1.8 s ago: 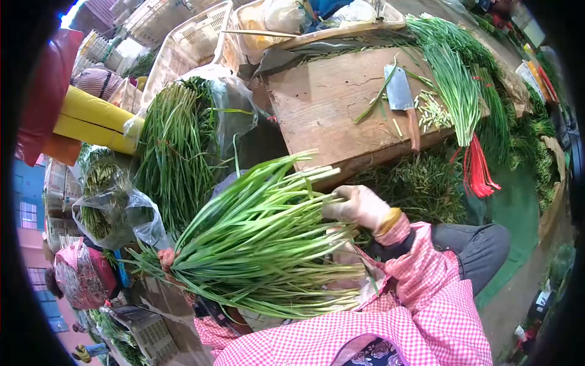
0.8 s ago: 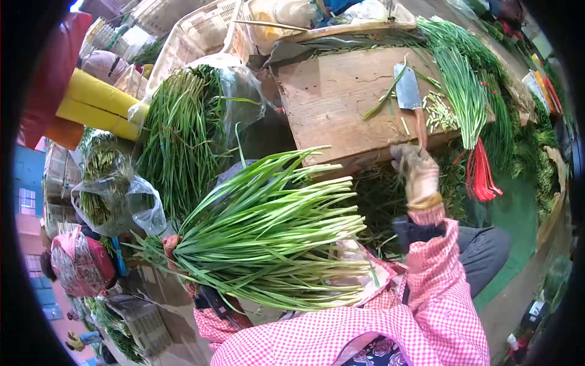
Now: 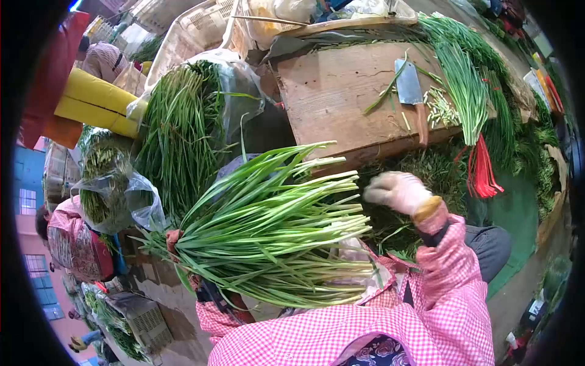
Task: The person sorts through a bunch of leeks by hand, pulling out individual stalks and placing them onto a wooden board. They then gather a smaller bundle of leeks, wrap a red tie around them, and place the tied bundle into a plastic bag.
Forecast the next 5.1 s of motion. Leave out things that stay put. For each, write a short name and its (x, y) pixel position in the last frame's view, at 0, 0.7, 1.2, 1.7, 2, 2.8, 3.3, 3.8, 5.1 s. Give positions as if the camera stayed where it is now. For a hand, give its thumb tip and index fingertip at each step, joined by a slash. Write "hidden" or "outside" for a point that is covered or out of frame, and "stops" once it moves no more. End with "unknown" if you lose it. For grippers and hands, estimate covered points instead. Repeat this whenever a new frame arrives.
bunch of green leeks: (263, 227) (260, 229) (260, 231) hidden hidden hidden hidden (236, 255) (243, 277)
right hand: (373, 191)/(373, 192) (348, 215)/(351, 208) (333, 197)/(329, 186) (348, 173)/(345, 155) (327, 191)/(324, 183) (325, 194)/(307, 187) (383, 172)/(381, 157) (334, 259)/(323, 236) (352, 236)/(337, 211)

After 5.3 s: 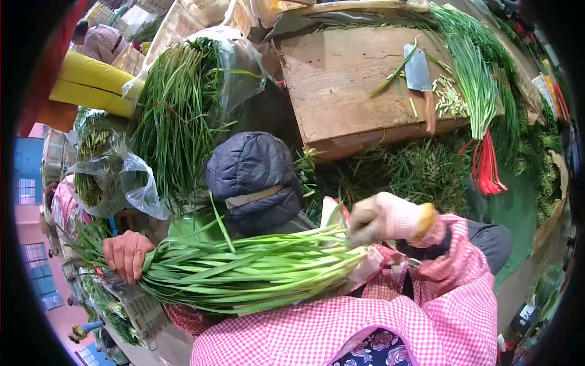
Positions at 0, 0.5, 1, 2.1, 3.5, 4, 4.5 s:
bunch of green leeks: (236, 269) (238, 266) (241, 240) (239, 200) (223, 210) (237, 201) (249, 212)
left hand: (111, 262)/(115, 266) (115, 252)/(115, 252) (127, 219)/(126, 215) (147, 166)/(153, 156) (146, 161)/(154, 154) (144, 160)/(157, 152) (143, 170)/(146, 164)
right hand: (358, 241)/(352, 233) (345, 232)/(335, 227) (356, 198)/(348, 184) (321, 188)/(319, 163) (261, 239)/(267, 227) (292, 253)/(303, 246) (339, 263)/(345, 254)

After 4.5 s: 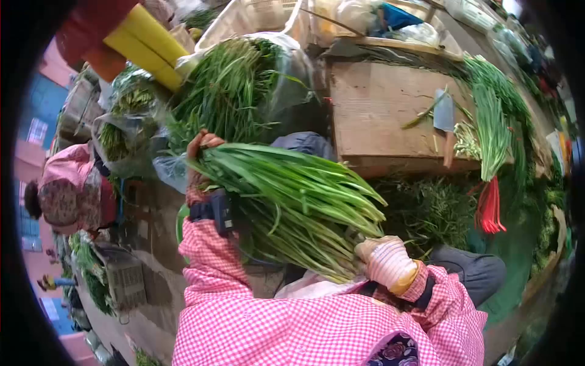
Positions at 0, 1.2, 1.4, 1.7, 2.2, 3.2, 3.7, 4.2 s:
bunch of green leeks: (288, 199) (269, 211) (269, 208) (267, 205) (266, 202) (275, 203) (270, 201) (267, 205)
left hand: (197, 134)/(203, 129) (184, 167)/(185, 179) (189, 177)/(188, 190) (187, 178)/(187, 190) (187, 182)/(188, 192) (197, 192)/(198, 202) (217, 181)/(218, 190) (235, 175)/(238, 185)
right hand: (359, 260)/(364, 253) (390, 208)/(386, 201) (417, 196)/(412, 195) (389, 189)/(381, 186) (388, 212)/(383, 207) (424, 228)/(416, 220) (462, 224)/(457, 224) (502, 218)/(505, 216)

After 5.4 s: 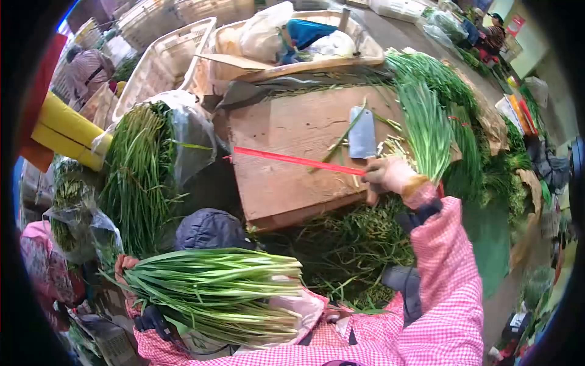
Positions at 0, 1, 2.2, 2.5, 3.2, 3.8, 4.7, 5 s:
bunch of green leeks: (210, 288) (277, 146) (272, 149) (272, 149) (278, 143) (281, 148) (280, 136) (278, 133)
red tie strip: (300, 161) (324, 180) (239, 170) (237, 168) (246, 168) (260, 168) (284, 169) (284, 169)
single leek stalk: hidden hidden hidden hidden hidden hidden (264, 283) (220, 180)
left hand: (118, 255)/(121, 265) (276, 73)/(275, 79) (212, 122)/(207, 98) (192, 203)/(193, 198) (272, 178)/(246, 165) (263, 170)/(259, 170) (292, 302)/(294, 299) (233, 190)/(225, 184)
right hand: (372, 183)/(367, 176) (332, 170)/(334, 171) (328, 167)/(335, 167) (326, 166)/(335, 165) (327, 166)/(333, 163) (303, 162)/(303, 154) (254, 159)/(246, 155) (252, 158)/(245, 154)

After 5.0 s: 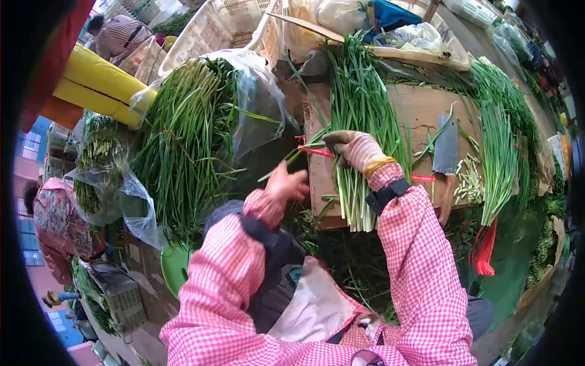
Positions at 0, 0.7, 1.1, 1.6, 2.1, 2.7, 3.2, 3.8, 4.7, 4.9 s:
bunch of green leeks: (364, 124) (362, 127) (367, 126) (369, 127) (369, 128) (372, 129) (373, 128) (379, 142) (382, 202) (382, 202)
single leek stalk: (288, 163) (257, 196) (273, 216) (280, 207) (287, 202) (286, 198) (282, 192) (328, 287) (487, 309) (462, 183)
left hand: (303, 179)/(292, 168) (208, 207)/(203, 207) (325, 216)/(329, 199) (324, 197)/(334, 179) (328, 194)/(336, 176) (329, 192)/(335, 178) (325, 206)/(333, 198) (327, 347)/(325, 342) (345, 342)/(345, 339) (385, 302)/(385, 298)
right hand: (334, 147)/(325, 140) (333, 145)/(325, 140) (335, 145)/(326, 139) (333, 145)/(326, 139) (332, 157)/(328, 137) (337, 157)/(329, 137) (335, 154)/(329, 138) (335, 156)/(331, 138) outside/(441, 359) (435, 263)/(432, 237)

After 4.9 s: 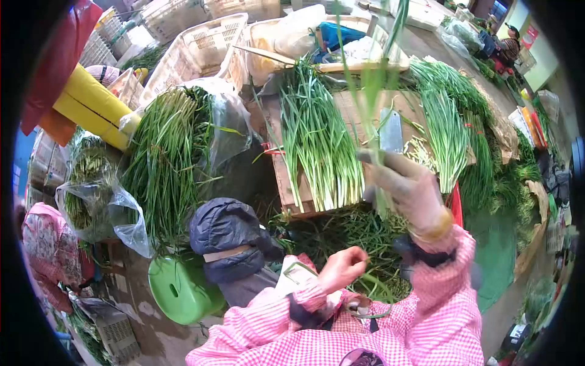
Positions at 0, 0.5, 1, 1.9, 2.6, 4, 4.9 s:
bunch of green leeks: (317, 142) (317, 133) (315, 135) (315, 137) (312, 135) (310, 131) (325, 128)
left hand: (361, 264)/(360, 262) (306, 164)/(298, 180) (310, 156)/(309, 166) (308, 161)/(291, 158) (310, 155)/(310, 151) (334, 178)/(332, 175) (331, 180)/(310, 167)
right hand: (374, 185)/(367, 169) (309, 184)/(322, 183) (322, 202)/(319, 199) (352, 151)/(350, 154) (324, 161)/(325, 159) (377, 210)/(377, 210) (344, 183)/(359, 181)

